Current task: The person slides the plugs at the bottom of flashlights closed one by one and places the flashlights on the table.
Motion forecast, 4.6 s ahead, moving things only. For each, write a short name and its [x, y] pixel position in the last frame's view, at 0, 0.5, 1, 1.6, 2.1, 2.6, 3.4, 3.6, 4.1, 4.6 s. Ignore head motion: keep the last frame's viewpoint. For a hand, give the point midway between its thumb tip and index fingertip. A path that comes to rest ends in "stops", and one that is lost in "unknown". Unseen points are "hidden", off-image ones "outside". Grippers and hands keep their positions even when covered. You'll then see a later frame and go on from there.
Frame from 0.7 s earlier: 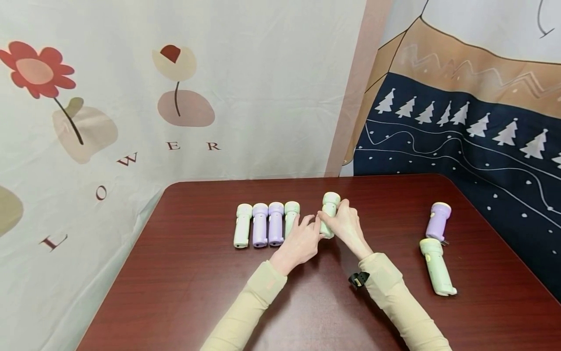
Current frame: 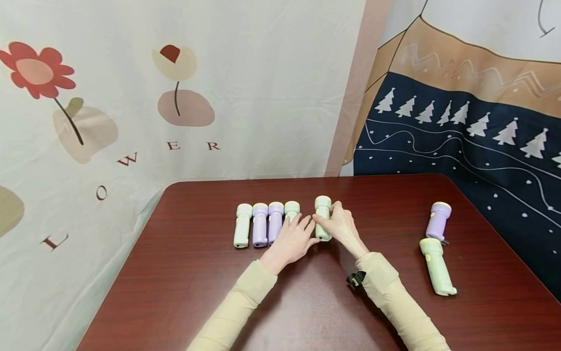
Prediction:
light green flashlight: [323, 218] [311, 222] stops
left hand: [308, 230] [291, 233] [288, 233] [290, 232] [306, 236] stops
right hand: [315, 214] [304, 217] [302, 214] [301, 215] [311, 211] [344, 211] [421, 240] [426, 248] [427, 254] [427, 257]

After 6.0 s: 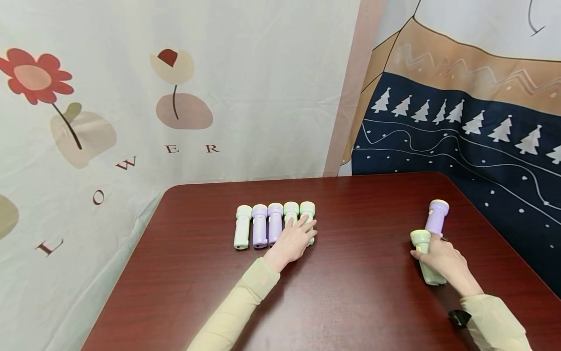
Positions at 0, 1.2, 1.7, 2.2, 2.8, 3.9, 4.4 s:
light green flashlight: [427, 257] [390, 236] [374, 231] [362, 226] [347, 220] [339, 215] [338, 217]
left hand: [304, 238] [304, 238] [304, 238] [304, 237] [308, 239] [327, 229] [326, 230]
right hand: [418, 249] [382, 227] [366, 221] [354, 217] [340, 211] [333, 205] [332, 206]

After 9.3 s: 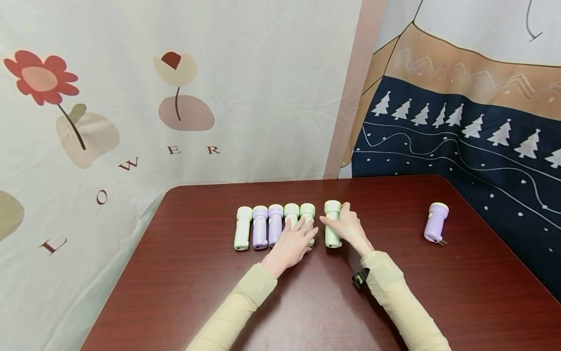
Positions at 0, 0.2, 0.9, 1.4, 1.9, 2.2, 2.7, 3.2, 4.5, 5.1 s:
purple flashlight: [436, 222] [436, 222] [436, 222] [436, 222] [436, 222] [436, 222] [436, 222] [435, 223] [424, 220] [402, 216]
left hand: [307, 239] [304, 239] [303, 237] [303, 237] [314, 238] [319, 239] [320, 240] unknown
right hand: [326, 213] [324, 211] [318, 212] [319, 212] [339, 207] [368, 199] [419, 195] [437, 212] [419, 215] [398, 209]

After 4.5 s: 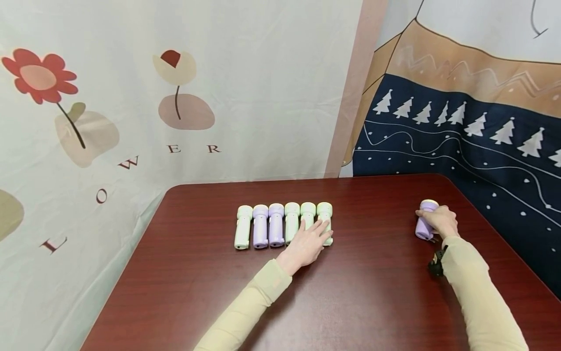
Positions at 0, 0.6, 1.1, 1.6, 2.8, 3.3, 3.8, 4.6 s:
purple flashlight: [426, 219] [403, 215] [381, 216] [360, 218] [342, 217] stops
right hand: [420, 214] [399, 209] [376, 207] [355, 208] [338, 206] stops

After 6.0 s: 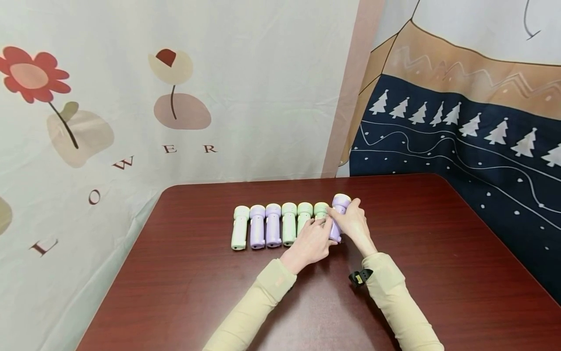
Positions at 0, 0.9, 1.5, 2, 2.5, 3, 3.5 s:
left hand: [327, 230] [326, 231] [329, 232] [322, 239] stops

